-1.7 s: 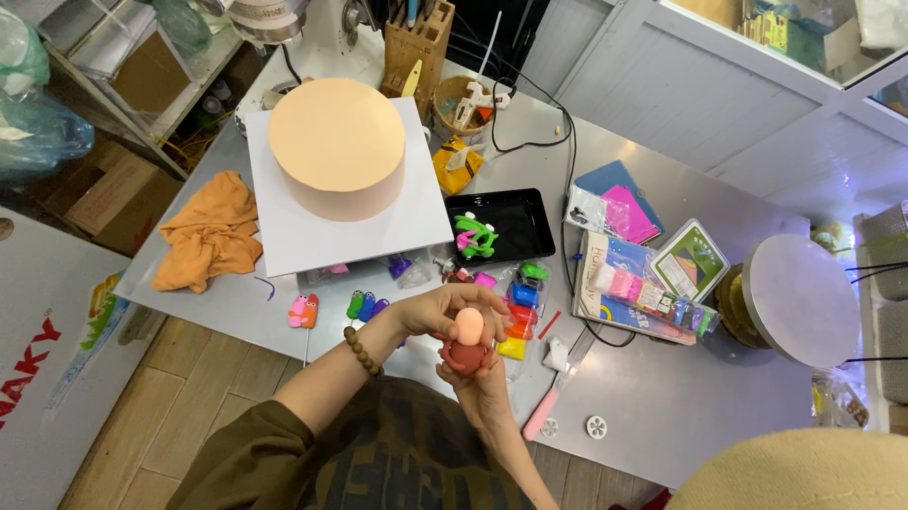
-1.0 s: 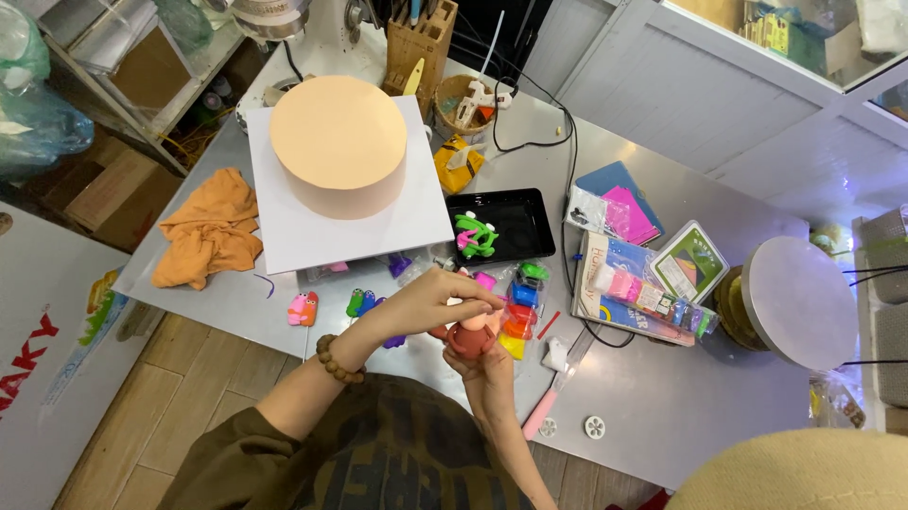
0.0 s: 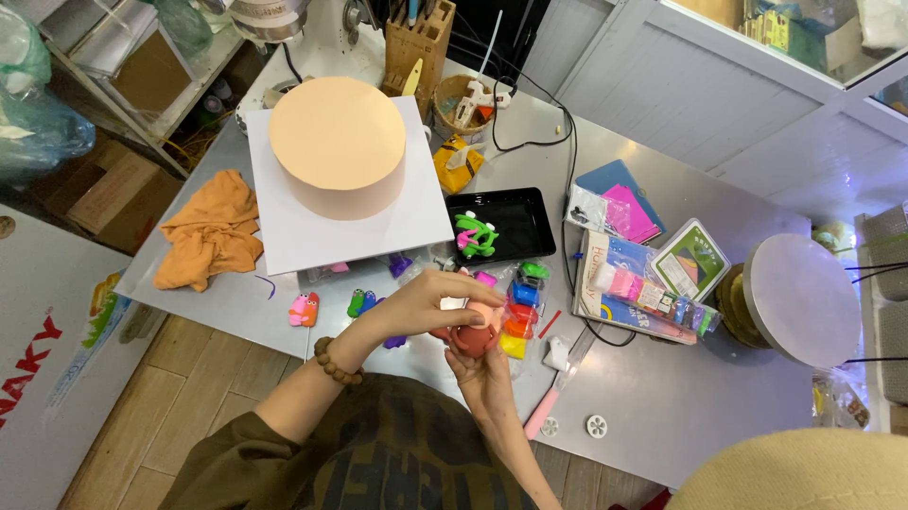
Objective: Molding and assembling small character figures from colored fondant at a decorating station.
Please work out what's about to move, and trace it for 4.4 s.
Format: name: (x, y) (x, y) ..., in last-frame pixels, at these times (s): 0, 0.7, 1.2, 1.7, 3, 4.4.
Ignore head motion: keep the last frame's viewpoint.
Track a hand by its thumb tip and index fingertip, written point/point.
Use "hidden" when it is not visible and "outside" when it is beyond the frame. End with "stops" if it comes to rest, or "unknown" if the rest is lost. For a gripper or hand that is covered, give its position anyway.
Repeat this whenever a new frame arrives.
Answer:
brown fondant figure with peach head: (477, 333) (483, 318) (470, 322) (434, 302) (427, 291) (427, 291)
left hand: (478, 322)/(499, 303) (475, 367)/(499, 273) (474, 346)/(494, 295) (434, 323)/(452, 272) (401, 344)/(415, 334) (356, 267)/(360, 302)
right hand: (496, 337)/(470, 325) (507, 331)/(480, 315) (493, 321)/(469, 311) (494, 333)/(480, 326) (441, 358)/(449, 334) (412, 345)/(416, 320)

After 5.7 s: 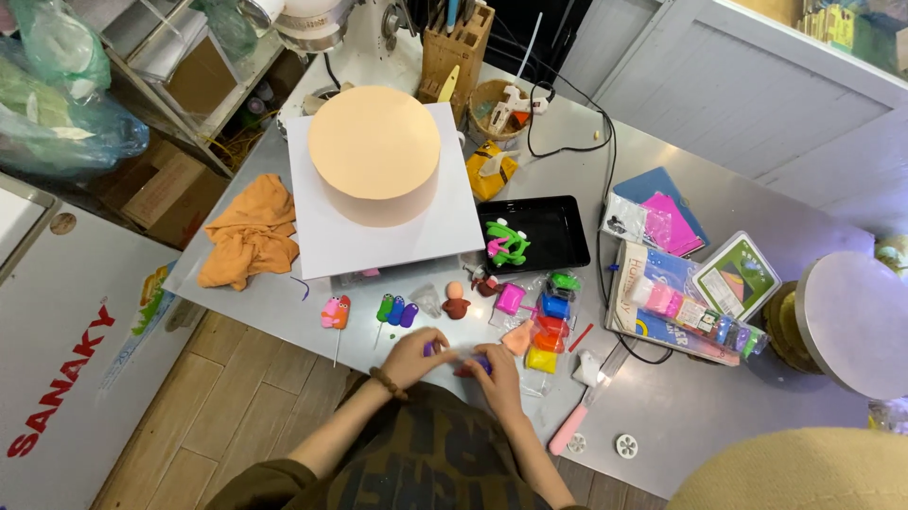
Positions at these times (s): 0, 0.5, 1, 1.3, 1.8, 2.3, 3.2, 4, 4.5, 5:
purple fondant ball: (431, 348) (438, 343) (448, 337) (455, 332) (483, 350) (477, 359) (482, 346) (480, 348) stops
packet of dark purple fondant: (480, 364) (486, 351) (495, 335) stops
small clear plastic bag: (426, 299) (447, 321) (480, 359) (487, 362) (496, 366) (485, 370) (493, 365) (506, 373) (493, 363) (493, 360)
left hand: (448, 351)/(442, 347) (441, 320)/(434, 313) (466, 361)/(471, 353) (457, 347)/(483, 319) (486, 363)/(490, 346) (470, 358)/(478, 338) (478, 360)/(487, 330) (484, 360)/(487, 342) (477, 354)/(472, 341) (474, 347)/(480, 341)
right hand: (464, 363)/(473, 353) (471, 336)/(472, 320) (478, 353)/(464, 346) (467, 370)/(473, 341) (470, 370)/(488, 333) (456, 381)/(481, 327) (491, 368)/(526, 349) (494, 367)/(493, 362) (482, 365)/(482, 355) (485, 356)/(481, 359)

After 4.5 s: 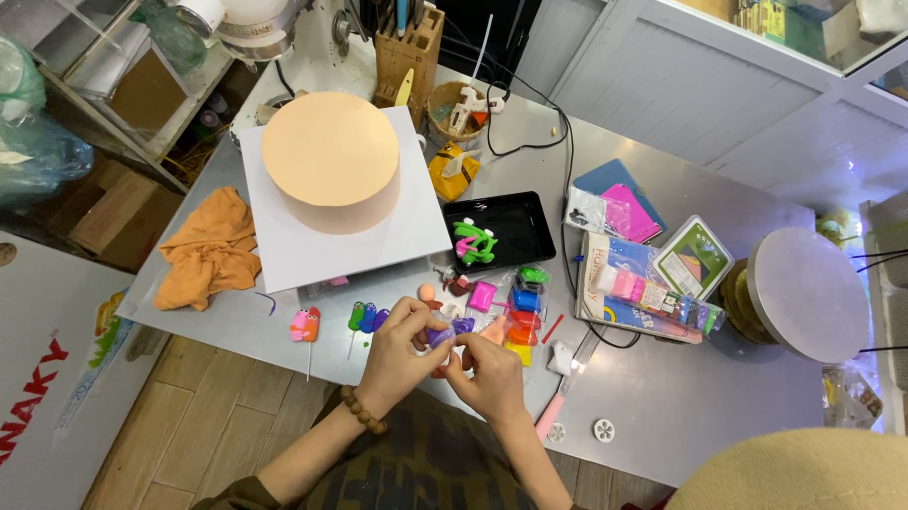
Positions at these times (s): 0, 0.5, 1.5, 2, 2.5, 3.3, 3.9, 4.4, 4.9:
purple fondant ball: (440, 337) (445, 339) (458, 350) (471, 339) (476, 353) (472, 368) (467, 382) (465, 388) (452, 367)
small clear plastic bag: (445, 340) (449, 341) (454, 346) (472, 333) (477, 346) (473, 362) (468, 377) (465, 381) (452, 361)
left hand: (449, 345)/(444, 333) (446, 339)/(451, 332) (452, 348)/(433, 340) (467, 332)/(465, 326) (472, 339)/(466, 334) (470, 354)/(466, 356) (467, 367)/(457, 364) (451, 386)/(439, 391) (438, 365)/(426, 381)
right hand: (456, 356)/(455, 346) (459, 348)/(455, 351) (438, 366)/(446, 331) (490, 325)/(488, 325) (491, 338)/(490, 347) (484, 356)/(486, 352) (475, 361)/(474, 361) (473, 369)/(469, 363) (463, 344)/(456, 351)

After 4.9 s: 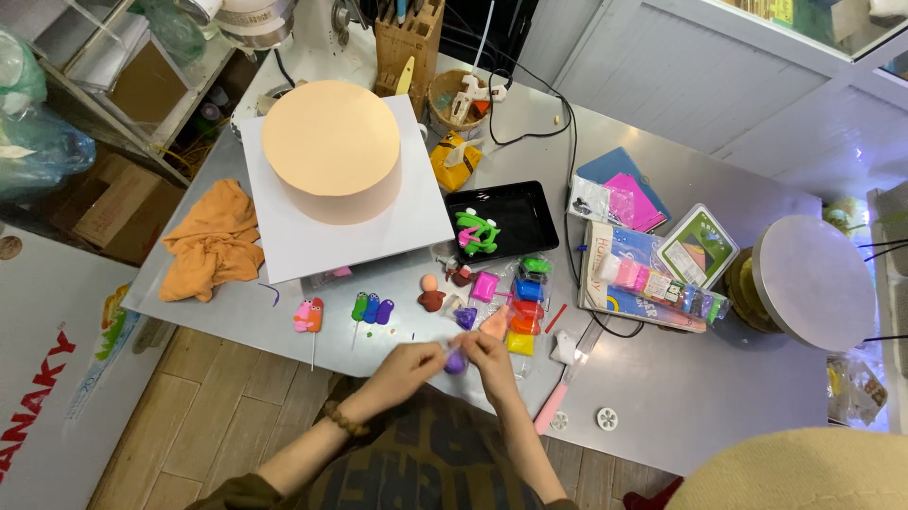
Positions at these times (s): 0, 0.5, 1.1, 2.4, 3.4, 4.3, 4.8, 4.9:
packet of dark purple fondant: (465, 317) (474, 331) (484, 347) (469, 366) (470, 381) (433, 296) (417, 260) (417, 260)
left hand: (441, 360)/(429, 375) (439, 324)/(442, 303) (462, 339)/(459, 337) (457, 358)/(453, 361) (457, 363)/(444, 373) (434, 310)/(434, 300) (468, 352)/(468, 343) (476, 345)/(479, 336)
right hand: (465, 338)/(459, 346) (457, 325)/(453, 312) (494, 320)/(485, 331) (471, 348)/(469, 346) (464, 360)/(460, 363) (470, 355)/(475, 341) (487, 335)/(475, 325) (488, 325)/(476, 331)

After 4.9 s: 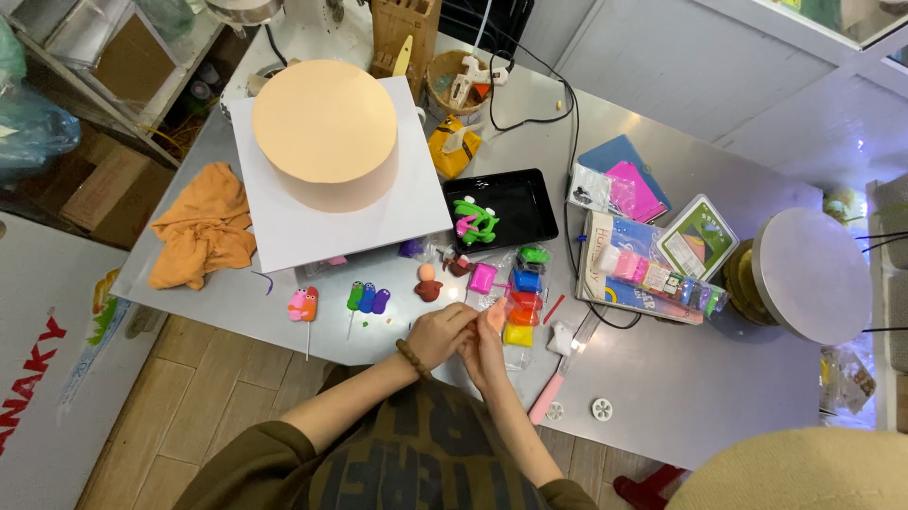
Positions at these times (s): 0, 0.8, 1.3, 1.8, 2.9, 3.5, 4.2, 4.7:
reddish-brown fondant scrap: hidden hidden hidden (442, 336) (443, 346) (460, 346) hidden hidden
small clear plastic bag: hidden hidden (428, 261) (437, 314) (439, 331) (446, 322) (461, 329) (469, 315)
left hand: (471, 334)/(474, 325) (446, 237)/(445, 230) (435, 269)/(432, 251) (440, 308)/(433, 298) (435, 331)/(439, 322) (455, 337)/(455, 330) (455, 330)/(454, 329) (466, 340)/(473, 326)
right hand: (483, 313)/(470, 318) (539, 320)/(515, 347) (477, 337)/(486, 311) (435, 345)/(439, 330) (447, 348)/(442, 333) (465, 337)/(464, 335) (463, 333)/(469, 326) (469, 319)/(479, 316)

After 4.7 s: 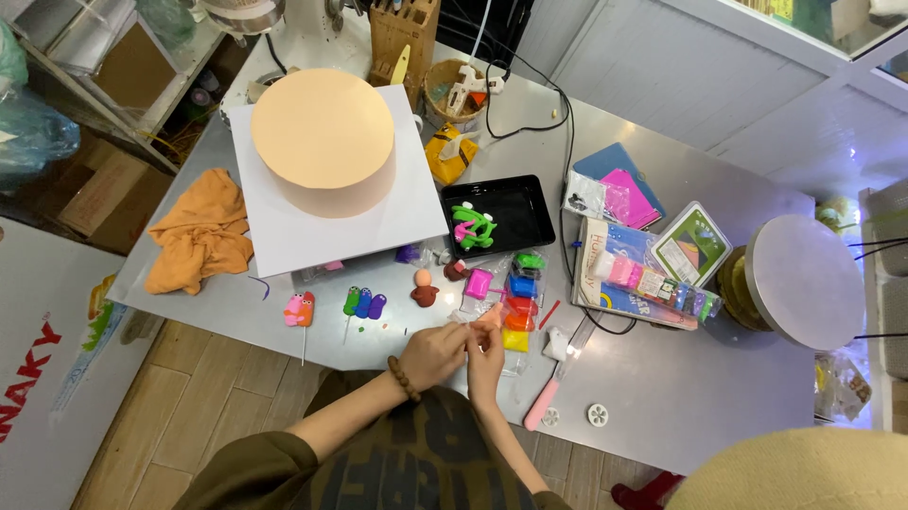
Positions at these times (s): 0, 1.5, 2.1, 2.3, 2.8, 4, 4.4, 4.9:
small clear plastic bag: (467, 323) hidden hidden hidden (434, 349) stops
dark brown fondant lump: (455, 271) (455, 271) (455, 271) (455, 271) (459, 272) (490, 284) stops
left hand: (464, 348)/(471, 333) (447, 346)/(452, 338) (447, 346)/(451, 335) (442, 334)/(468, 315) (461, 268)/(455, 266) (414, 290)/(414, 269) (428, 300)/(428, 286) (428, 300)/(431, 291)
right hand: (467, 326)/(478, 324) (453, 347)/(453, 361) (444, 351)/(448, 365) (466, 336)/(466, 350) (472, 336)/(471, 344) (473, 309)/(487, 287) (449, 311)/(448, 299) (444, 316)/(445, 305)

